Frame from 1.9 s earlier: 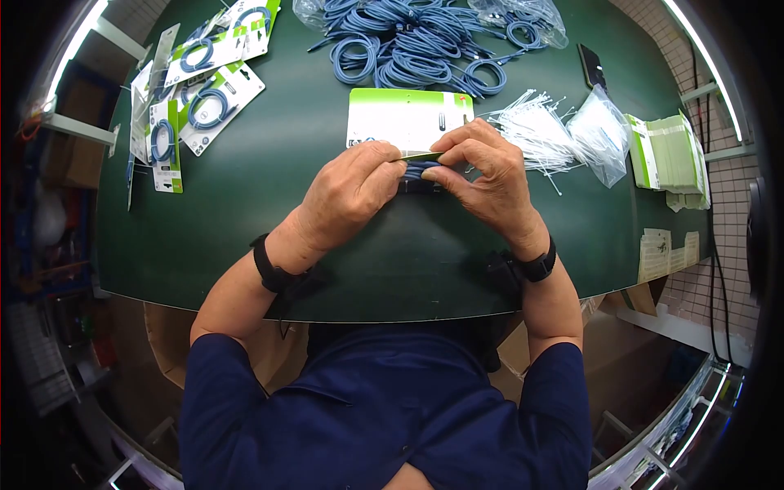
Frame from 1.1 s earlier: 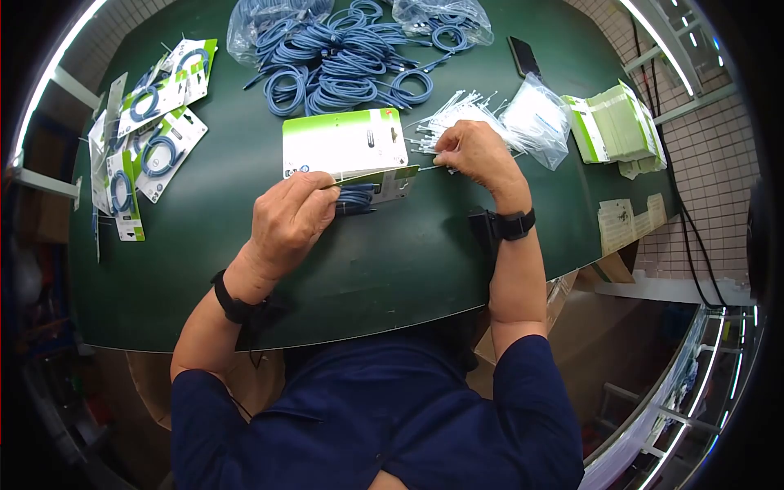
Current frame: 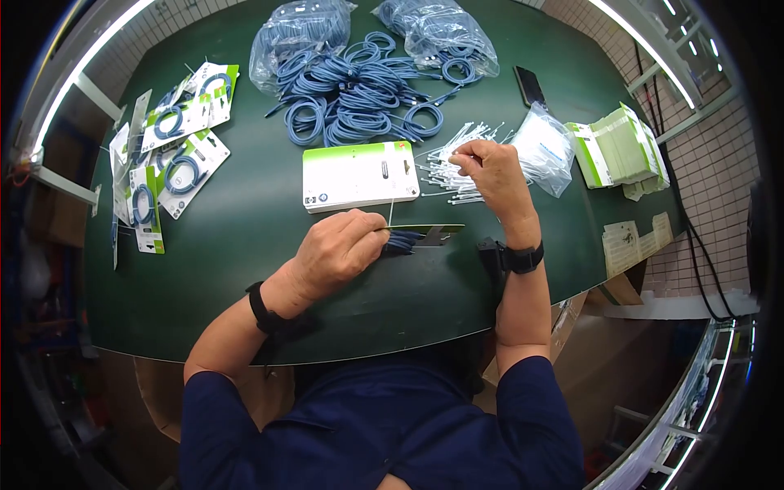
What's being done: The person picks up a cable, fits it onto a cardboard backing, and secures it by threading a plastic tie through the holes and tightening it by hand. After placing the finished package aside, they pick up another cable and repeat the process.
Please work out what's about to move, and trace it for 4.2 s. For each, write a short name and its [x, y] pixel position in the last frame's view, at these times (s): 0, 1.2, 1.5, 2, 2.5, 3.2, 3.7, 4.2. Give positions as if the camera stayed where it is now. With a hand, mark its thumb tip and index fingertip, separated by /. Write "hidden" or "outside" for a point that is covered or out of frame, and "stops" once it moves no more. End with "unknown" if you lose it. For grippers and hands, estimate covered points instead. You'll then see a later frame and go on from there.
cardboard backing with coiled blue cable: [408, 236] [408, 248] [409, 248] [410, 247] [409, 252] [387, 253] [380, 255] [380, 255]
white zip tie: [448, 159] [402, 209] [399, 212] [393, 256] [397, 263] [383, 213] [370, 215] [373, 215]
left hand: [380, 244]/[382, 236] [381, 249]/[380, 244] [381, 249]/[379, 245] [378, 248]/[380, 245] [382, 250]/[374, 253] [366, 239]/[368, 228] [365, 237]/[364, 225] [363, 237]/[365, 222]
right hand: [454, 159]/[458, 156] [409, 164]/[406, 167] [402, 172]/[401, 175] [388, 220]/[388, 215] [388, 230]/[381, 218] [405, 209]/[401, 195] [377, 224]/[380, 214] [372, 217]/[375, 211]

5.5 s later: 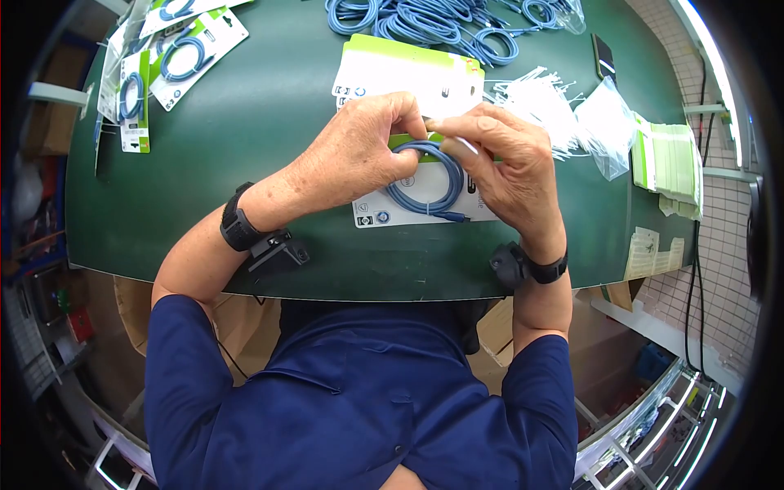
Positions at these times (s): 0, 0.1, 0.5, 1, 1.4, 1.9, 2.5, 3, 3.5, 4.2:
cardboard backing with coiled blue cable: [426, 184] [424, 182] [424, 178] [415, 168] [412, 168] [413, 172] [421, 165] [437, 158] [440, 164] [451, 185]
white zip tie: [463, 142] [460, 167] [439, 142] [431, 132] [430, 131] [423, 133] [425, 135] [425, 127] [432, 129] [436, 124]
left hand: [410, 155]/[416, 137] [407, 151]/[414, 137] [410, 148]/[421, 134] [394, 138]/[410, 125] [394, 138]/[409, 123] [410, 143]/[413, 128] [400, 133]/[411, 127] [395, 131]/[419, 117] [405, 131]/[421, 120] [414, 179]/[451, 146]
right hand: [447, 144]/[437, 126] [446, 158]/[434, 139] [451, 180]/[435, 159] [437, 159]/[441, 155] [434, 158]/[443, 157] [435, 159]/[410, 144] [444, 151]/[443, 113] [448, 155]/[443, 96] [468, 142]/[436, 116] [440, 116]/[447, 115]

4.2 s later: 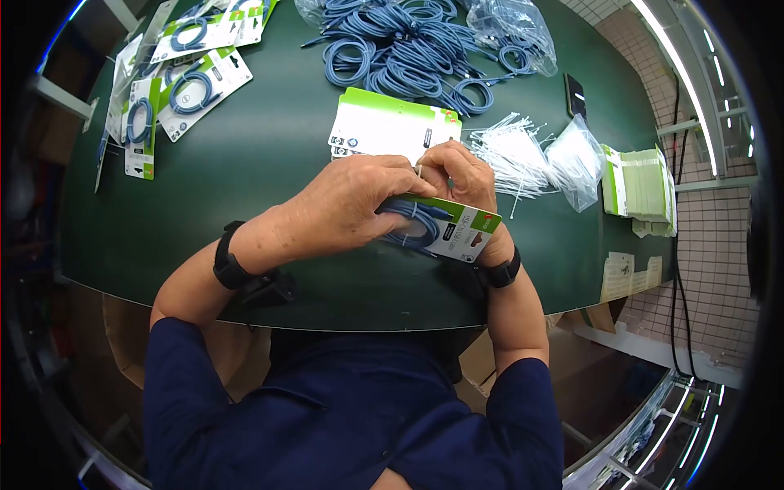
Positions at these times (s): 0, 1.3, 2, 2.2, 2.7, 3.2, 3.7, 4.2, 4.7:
cardboard backing with coiled blue cable: [431, 227] [428, 142] [423, 156] [414, 162] [404, 168] [434, 152] [430, 152] [426, 153] [470, 123]
left hand: [400, 222]/[431, 194] [401, 150]/[399, 132] [425, 166]/[399, 76] [419, 185]/[437, 138] [410, 171]/[397, 160] [431, 170]/[426, 139] [421, 212]/[437, 209] [417, 214]/[432, 209] [427, 157]/[406, 101]
right hand: [422, 166]/[428, 166] [441, 162]/[428, 146] [438, 166]/[420, 157] [438, 164]/[418, 159] [427, 167]/[402, 164] [457, 146]/[437, 139] [450, 145]/[430, 139] [448, 147]/[428, 137] [495, 139]/[477, 120]

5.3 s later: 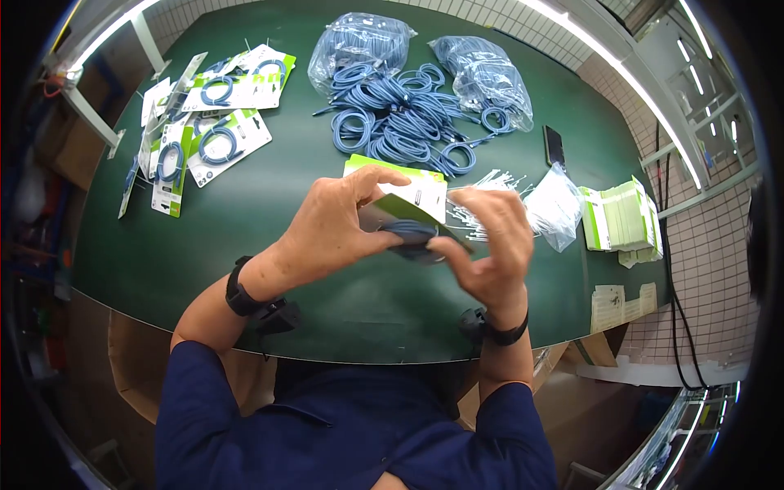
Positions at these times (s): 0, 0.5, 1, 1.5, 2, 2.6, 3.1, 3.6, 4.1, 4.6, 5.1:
cardboard backing with coiled blue cable: [414, 230] [406, 216] [405, 212] [385, 158] [384, 155] [394, 158] [383, 169] [389, 176] [388, 177] [386, 204] [429, 271]
white zip tie: hidden hidden hidden hidden hidden [476, 182] [473, 191] [451, 239] [446, 240] [436, 248] [447, 251]
left hand: [394, 232]/[403, 184] [403, 206]/[390, 165] [397, 207]/[397, 190] [363, 156]/[365, 136] [368, 159]/[368, 136] [377, 175]/[386, 148] [401, 203]/[391, 186] [399, 214]/[382, 201] [399, 217]/[385, 203] [403, 241]/[407, 234] [425, 265]/[419, 265]
right hand: [444, 232]/[471, 190] [411, 239]/[426, 207] [418, 236]/[427, 199] [464, 231]/[468, 226] [453, 218]/[461, 217] [470, 190]/[473, 182] [466, 213]/[478, 209] [443, 255]/[464, 243] [439, 248]/[457, 239] [424, 252]/[439, 241] [467, 261]/[471, 240]

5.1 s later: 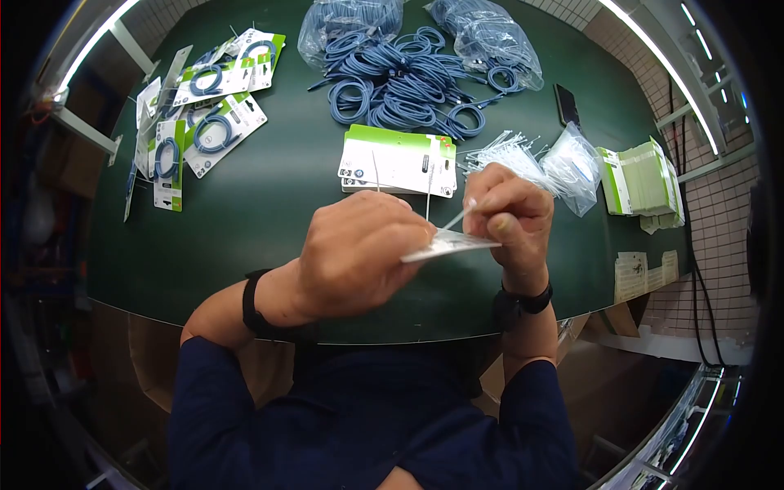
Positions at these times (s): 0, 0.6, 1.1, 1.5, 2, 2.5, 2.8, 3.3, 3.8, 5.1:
cardboard backing with coiled blue cable: [435, 245] [409, 201] [417, 196] [413, 195] [411, 194] [412, 196] [413, 200] [416, 211] stops
white zip tie: [454, 220] [414, 189] [436, 201] [428, 212] [421, 225] [421, 227] [422, 226] [443, 180] [430, 193] [428, 199]
left hand: [430, 238]/[423, 238] [393, 164]/[400, 157] [418, 193]/[419, 163] [405, 178]/[410, 154] [402, 174]/[407, 153] [404, 176]/[409, 153] [406, 180]/[412, 157] [417, 193]/[420, 166] [415, 193]/[421, 172] [417, 201]/[420, 179]
right hand: [478, 231]/[482, 207] [424, 205]/[411, 197] [428, 193]/[434, 189] [418, 205]/[429, 205] [407, 221]/[424, 218] [406, 223]/[421, 220] [408, 218]/[423, 218] [444, 178]/[451, 166] [435, 203]/[434, 195] [438, 196]/[431, 187]

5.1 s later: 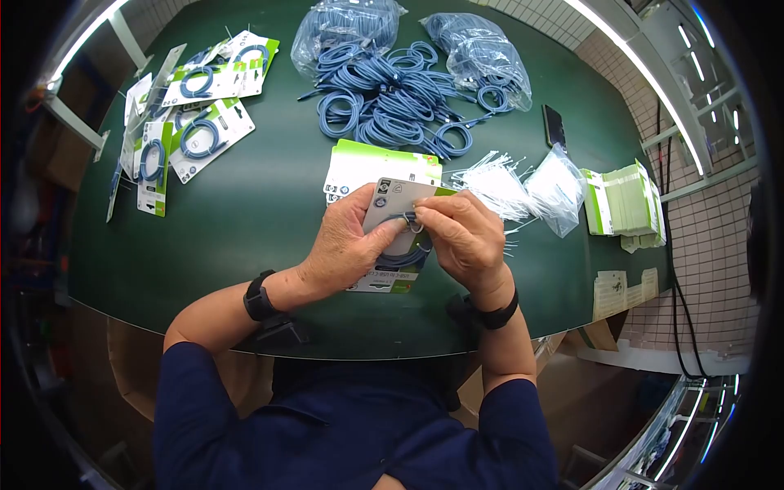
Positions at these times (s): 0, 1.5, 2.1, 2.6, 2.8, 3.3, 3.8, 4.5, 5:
cardboard backing with coiled blue cable: [399, 235] [422, 255] [396, 252] [405, 204] [415, 203] [411, 208] [428, 189] [192, 45] [195, 83]
white zip tie: [414, 223] [420, 234] [412, 194] [405, 163] [411, 162] [399, 170] hidden hidden hidden
left hand: [403, 223]/[406, 201] [414, 241]/[420, 209] [403, 213]/[398, 192] [386, 183]/[367, 135] [398, 220]/[416, 182] [396, 239]/[411, 224] [395, 221]/[390, 198] [214, 86]/[210, 80] [324, 148]/[332, 128]
right hand: [424, 219]/[418, 211] [425, 196]/[426, 198] [436, 186]/[434, 180] [424, 189]/[407, 180] [439, 185]/[419, 175] [429, 194]/[410, 181] [457, 185]/[440, 172] [436, 184]/[422, 170] [423, 187]/[409, 183]

